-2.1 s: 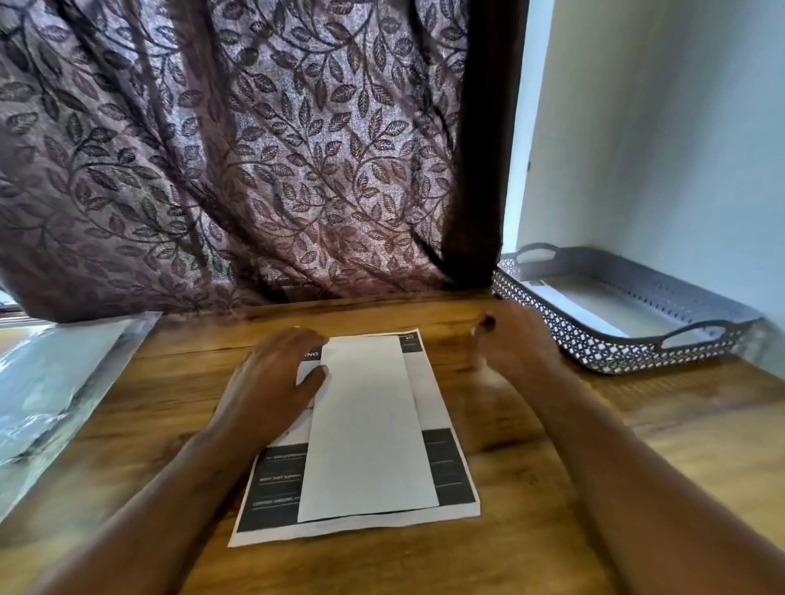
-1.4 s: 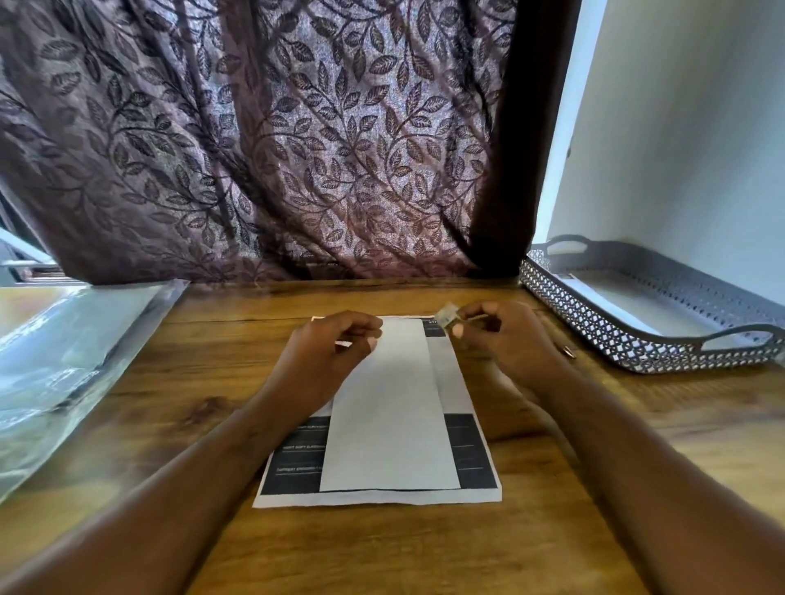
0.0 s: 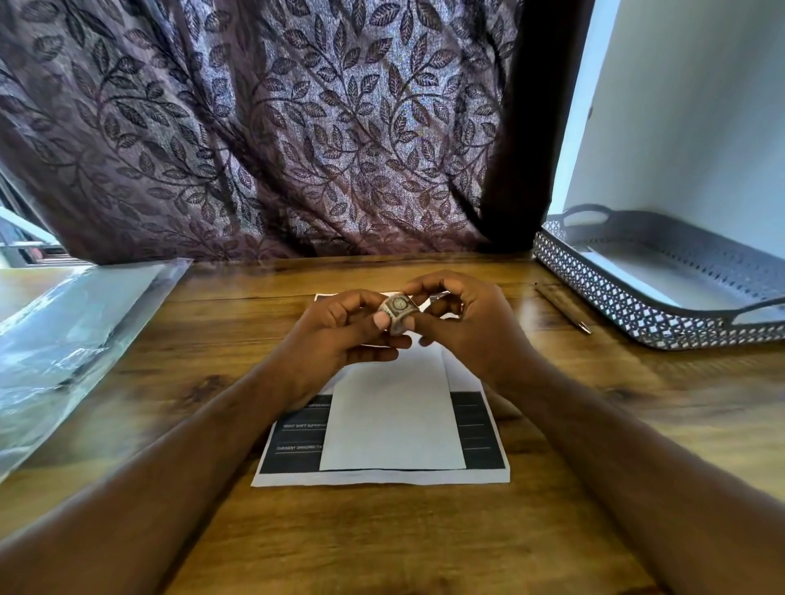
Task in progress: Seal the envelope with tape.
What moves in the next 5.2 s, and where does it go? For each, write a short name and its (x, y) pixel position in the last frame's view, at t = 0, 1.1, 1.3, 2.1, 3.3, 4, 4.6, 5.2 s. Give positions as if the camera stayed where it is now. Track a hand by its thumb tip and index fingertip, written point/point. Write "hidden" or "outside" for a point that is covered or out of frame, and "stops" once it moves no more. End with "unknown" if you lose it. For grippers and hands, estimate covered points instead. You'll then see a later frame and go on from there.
small patterned tape roll: (397, 313) (400, 327) (396, 330) (404, 316) (400, 313) (396, 309) (418, 305) (535, 303)
left hand: (386, 318)/(397, 312) (392, 337)/(399, 333) (380, 338)/(391, 329) (394, 324)/(382, 312) (380, 310)/(375, 313) (369, 294)/(369, 299) (356, 282)/(370, 285) (379, 303)/(383, 315)
right hand: (403, 319)/(406, 289) (408, 330)/(400, 299) (410, 336)/(402, 304) (395, 336)/(408, 310) (400, 329)/(409, 303) (403, 324)/(412, 304) (424, 321)/(433, 265) (517, 309)/(541, 286)

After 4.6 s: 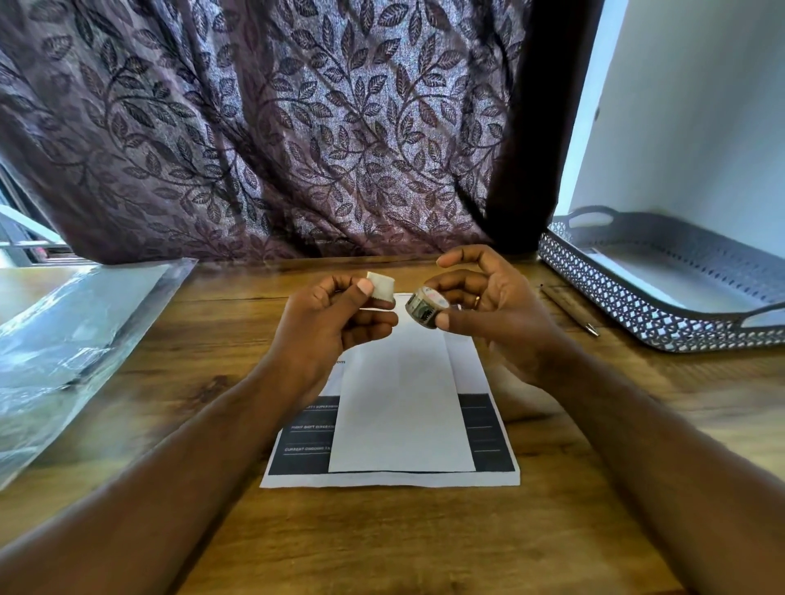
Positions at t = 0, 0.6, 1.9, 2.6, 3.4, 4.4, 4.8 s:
white envelope: (399, 378) (399, 378) (398, 377) (436, 429) (452, 452) (454, 456) (454, 459)
small patterned tape roll: (427, 307) (542, 305) stops
piece of patterned tape: (380, 288) (401, 307) (433, 327) (455, 310) (426, 322) (430, 332) (428, 332)
left hand: (365, 283)/(379, 286) (388, 304)/(392, 316) (357, 318)/(348, 311) (378, 376)/(376, 326) (425, 363)/(401, 321) stops
right hand: (432, 323)/(442, 266) (525, 311)/(548, 288) (432, 324)/(436, 338) (457, 309)/(453, 319) (432, 316)/(444, 332) (427, 328)/(444, 337) (424, 330)/(444, 336)

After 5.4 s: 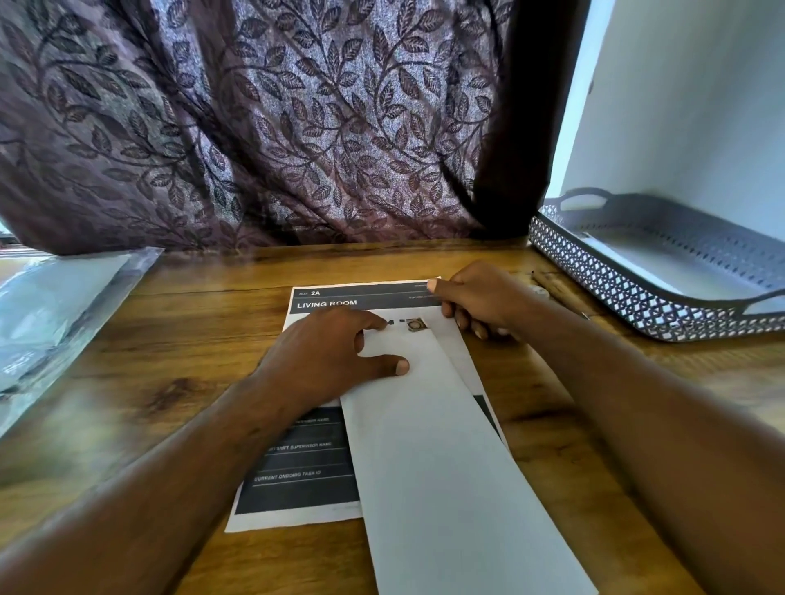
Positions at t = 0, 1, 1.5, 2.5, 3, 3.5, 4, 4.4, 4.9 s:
white envelope: (435, 460) (441, 458) (444, 456) (439, 452) (444, 435) (469, 426) (370, 309) (378, 268) (574, 215)
piece of patterned tape: (416, 324) (407, 328) (413, 325) (412, 324) (412, 323) (430, 308) (295, 202) (328, 155) (549, 103)
left hand: (413, 356)/(391, 313) (410, 359)/(387, 314) (408, 351)/(410, 312) (401, 340)/(388, 310) (360, 325)/(356, 322) (377, 336)/(370, 297) (262, 251)/(256, 246) (370, 314)/(368, 285) (453, 357)/(456, 321)
right hand: (429, 283)/(448, 313) (424, 336)/(406, 335) (441, 320)/(423, 316) (438, 326)/(427, 323) (415, 347)/(415, 315) (420, 334)/(434, 262) (442, 313)/(439, 306) (452, 307)/(449, 300) (673, 268)/(663, 259)

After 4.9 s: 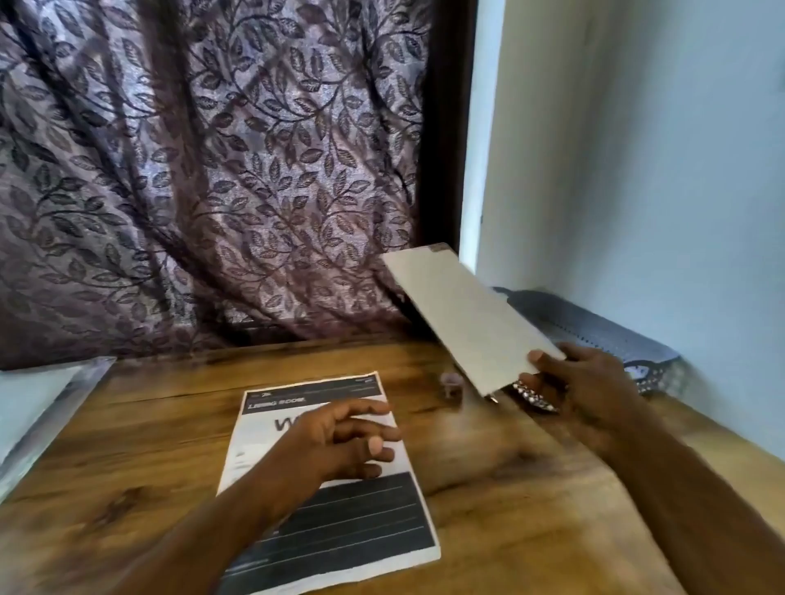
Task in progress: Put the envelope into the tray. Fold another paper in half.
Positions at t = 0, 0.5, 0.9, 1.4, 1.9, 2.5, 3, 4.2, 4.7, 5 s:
white envelope: (470, 319) (558, 329) (529, 336) (527, 347) stops
printed WS 17 paper sheet: (329, 488) (329, 488) (329, 488) (329, 488) (329, 488) (314, 466) (322, 468) (322, 472) (327, 476) (333, 483)
left hand: (379, 441)/(383, 410) (527, 467)/(499, 430) (513, 482)/(529, 445) (502, 483)/(521, 427) (479, 463)/(494, 425) (278, 424)/(281, 409) (285, 438)/(270, 401) (236, 408)/(241, 395) (261, 415)/(268, 403) (274, 403)/(277, 404)
right hand: (532, 359)/(527, 351) (620, 342)/(618, 333) (583, 343)/(582, 346) (585, 353)/(586, 348) (565, 324)/(556, 330) (368, 423)/(370, 398) (364, 380)/(379, 375) (376, 385)/(364, 376) (362, 389)/(357, 374) (339, 381)/(332, 372)

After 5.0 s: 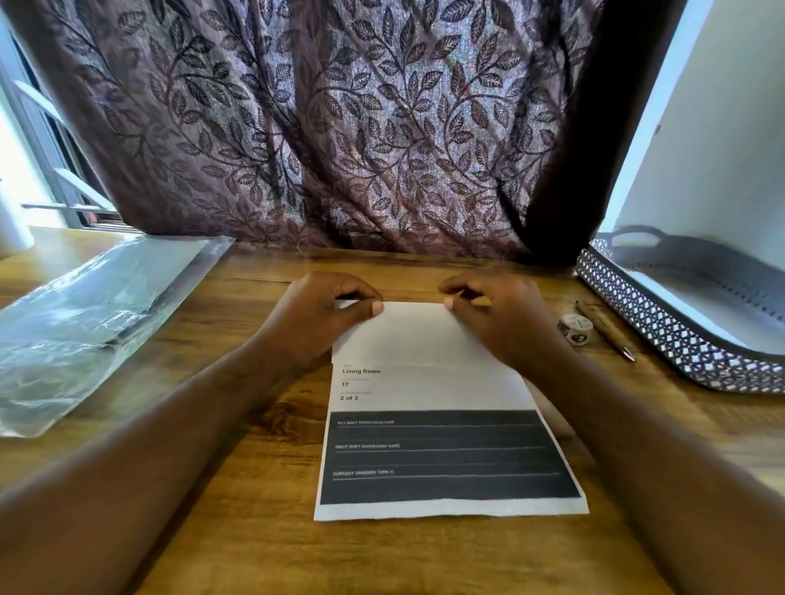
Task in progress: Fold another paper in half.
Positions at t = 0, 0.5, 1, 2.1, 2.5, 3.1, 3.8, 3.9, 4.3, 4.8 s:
printed WS 17 paper sheet: (435, 399) (423, 417) (385, 395) (397, 373) (407, 341) (403, 340) (433, 359) (437, 366) (388, 356) (364, 357)
left hand: (377, 305)/(380, 307) (373, 318)/(378, 318) (346, 299)/(356, 294) (325, 279)/(328, 291) (351, 282)/(356, 278) (324, 281)/(341, 287) (371, 305)/(375, 302) (382, 312)/(387, 310) (342, 293)/(346, 290) (397, 305)/(403, 289)
right hand: (449, 296)/(441, 285) (443, 323)/(449, 336) (462, 313)/(460, 317) (469, 297)/(471, 301) (476, 305)/(474, 293) (489, 307)/(471, 305) (450, 297)/(441, 291) (429, 302)/(419, 300) (458, 313)/(458, 324) (425, 308)/(421, 307)

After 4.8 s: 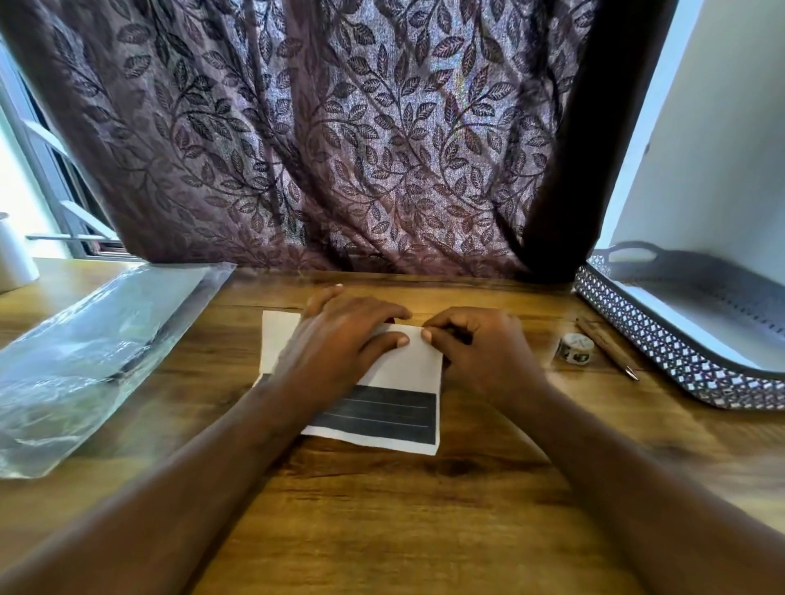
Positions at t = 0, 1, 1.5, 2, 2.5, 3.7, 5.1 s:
printed WS 17 paper sheet: (368, 386) (404, 355) (393, 304) (404, 298) (472, 292) (379, 290) (412, 336)
left hand: (400, 332)/(404, 315) (337, 299)/(350, 299) (327, 304)/(344, 296) (310, 269)/(348, 281) (399, 319)/(396, 290) (403, 317)/(408, 302) (337, 328)/(334, 343)
right hand: (426, 333)/(422, 332) (481, 310)/(474, 311) (464, 334)/(463, 291) (474, 309)/(470, 304) (422, 316)/(411, 303) (440, 320)/(439, 302) (482, 325)/(482, 325)

